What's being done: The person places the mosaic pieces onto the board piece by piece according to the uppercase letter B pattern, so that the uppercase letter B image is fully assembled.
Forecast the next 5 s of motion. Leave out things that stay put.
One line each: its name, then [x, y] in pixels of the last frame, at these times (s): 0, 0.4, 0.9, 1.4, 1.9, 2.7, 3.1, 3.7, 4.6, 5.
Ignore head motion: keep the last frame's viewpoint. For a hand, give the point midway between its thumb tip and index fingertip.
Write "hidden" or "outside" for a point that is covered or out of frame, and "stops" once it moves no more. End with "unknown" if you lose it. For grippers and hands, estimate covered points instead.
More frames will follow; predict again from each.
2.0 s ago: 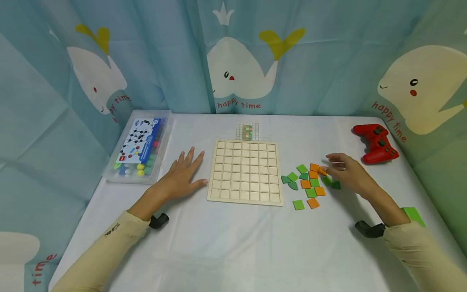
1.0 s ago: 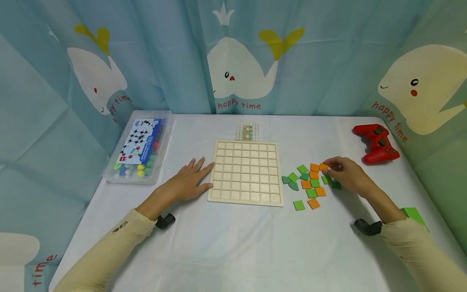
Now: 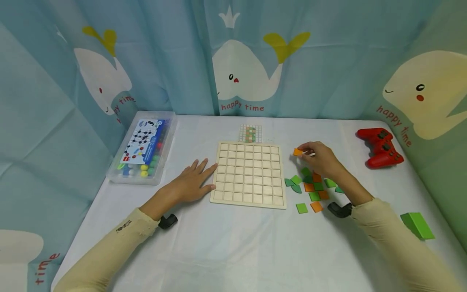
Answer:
orange square tile: [298, 152] [259, 151] [242, 154] stops
light green square tile: [306, 172] [306, 172] [306, 172] [306, 172] [306, 172] [302, 163] [302, 162] [296, 159] [250, 156] [249, 156]
right hand: [309, 153] [269, 151] [251, 155] [251, 157] [299, 151] [310, 160] [310, 163] [307, 159] [260, 157] [259, 158]

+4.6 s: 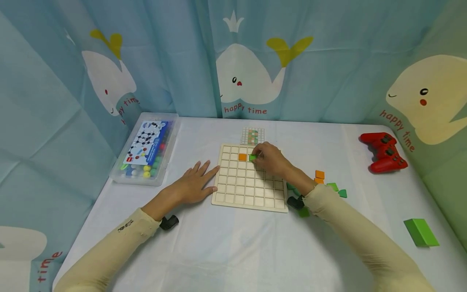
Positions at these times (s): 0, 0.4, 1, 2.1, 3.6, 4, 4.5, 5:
dark green quarter-circle tile: [343, 193] [343, 193] [343, 193] [344, 191] [313, 168] [273, 158] [259, 159] [259, 159]
right hand: [262, 159] [261, 160] [310, 160] [353, 194] [323, 169] [284, 157] [268, 159] [272, 156]

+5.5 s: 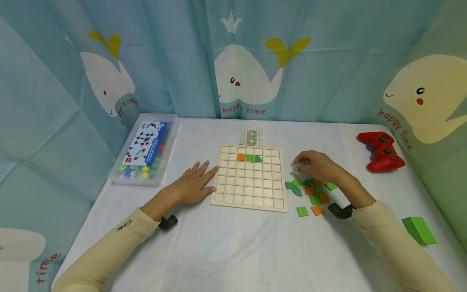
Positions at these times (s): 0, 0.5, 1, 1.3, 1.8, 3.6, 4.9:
light green square tile: [297, 182] [294, 172] [294, 165] [294, 165] [268, 161] [241, 165] [241, 165]
orange square tile: [318, 174] [318, 174] [318, 174] [318, 174] [318, 174] [318, 174] [297, 163]
right hand: [303, 167] [305, 172] [302, 166] [303, 166] [278, 162] [328, 166] [307, 163]

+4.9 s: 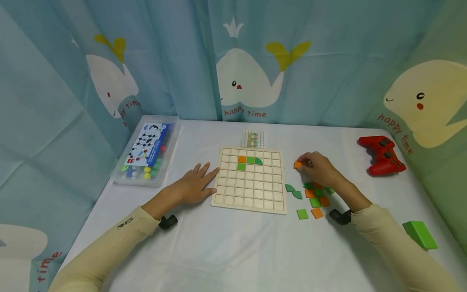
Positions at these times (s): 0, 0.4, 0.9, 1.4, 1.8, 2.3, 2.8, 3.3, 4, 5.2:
orange square tile: [298, 165] [266, 166] [258, 168] stops
orange square tile: [318, 185] [318, 185] [318, 185] [318, 185] [317, 184] [315, 177] [314, 175] [311, 171] [256, 168] [241, 174]
right hand: [307, 165] [275, 166] [268, 171] [293, 168] [325, 181] [326, 176] [323, 176] [320, 172] [266, 168] [275, 172]

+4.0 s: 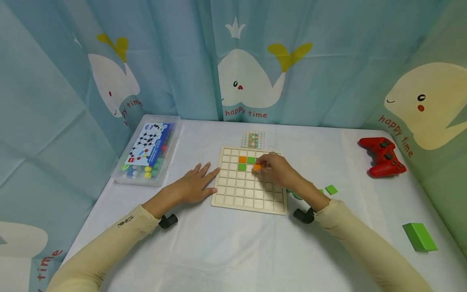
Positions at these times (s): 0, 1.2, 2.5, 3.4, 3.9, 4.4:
orange square tile: [257, 168] [241, 175] stops
light green square tile: [331, 190] [331, 190] [330, 185] [263, 172] [250, 175] [250, 176]
right hand: [267, 168] [275, 173] [339, 186] [273, 173] [260, 179] [308, 177]

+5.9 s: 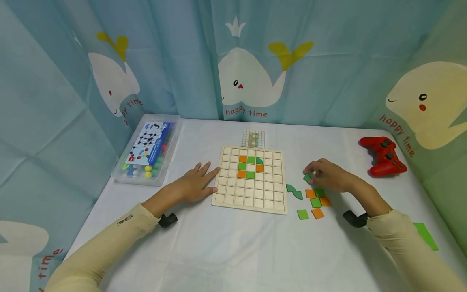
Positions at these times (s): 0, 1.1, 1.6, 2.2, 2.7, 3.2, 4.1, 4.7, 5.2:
dark green quarter-circle tile: [308, 177] [300, 176] [277, 174] [260, 174] stops
light green square tile: [320, 193] [320, 193] [320, 193] [320, 193] [320, 193] [320, 193] [319, 186] [320, 184] [287, 177]
right hand: [314, 178] [307, 177] [286, 176] [268, 177] [269, 177] [293, 171] [329, 187] [328, 185] [296, 177]

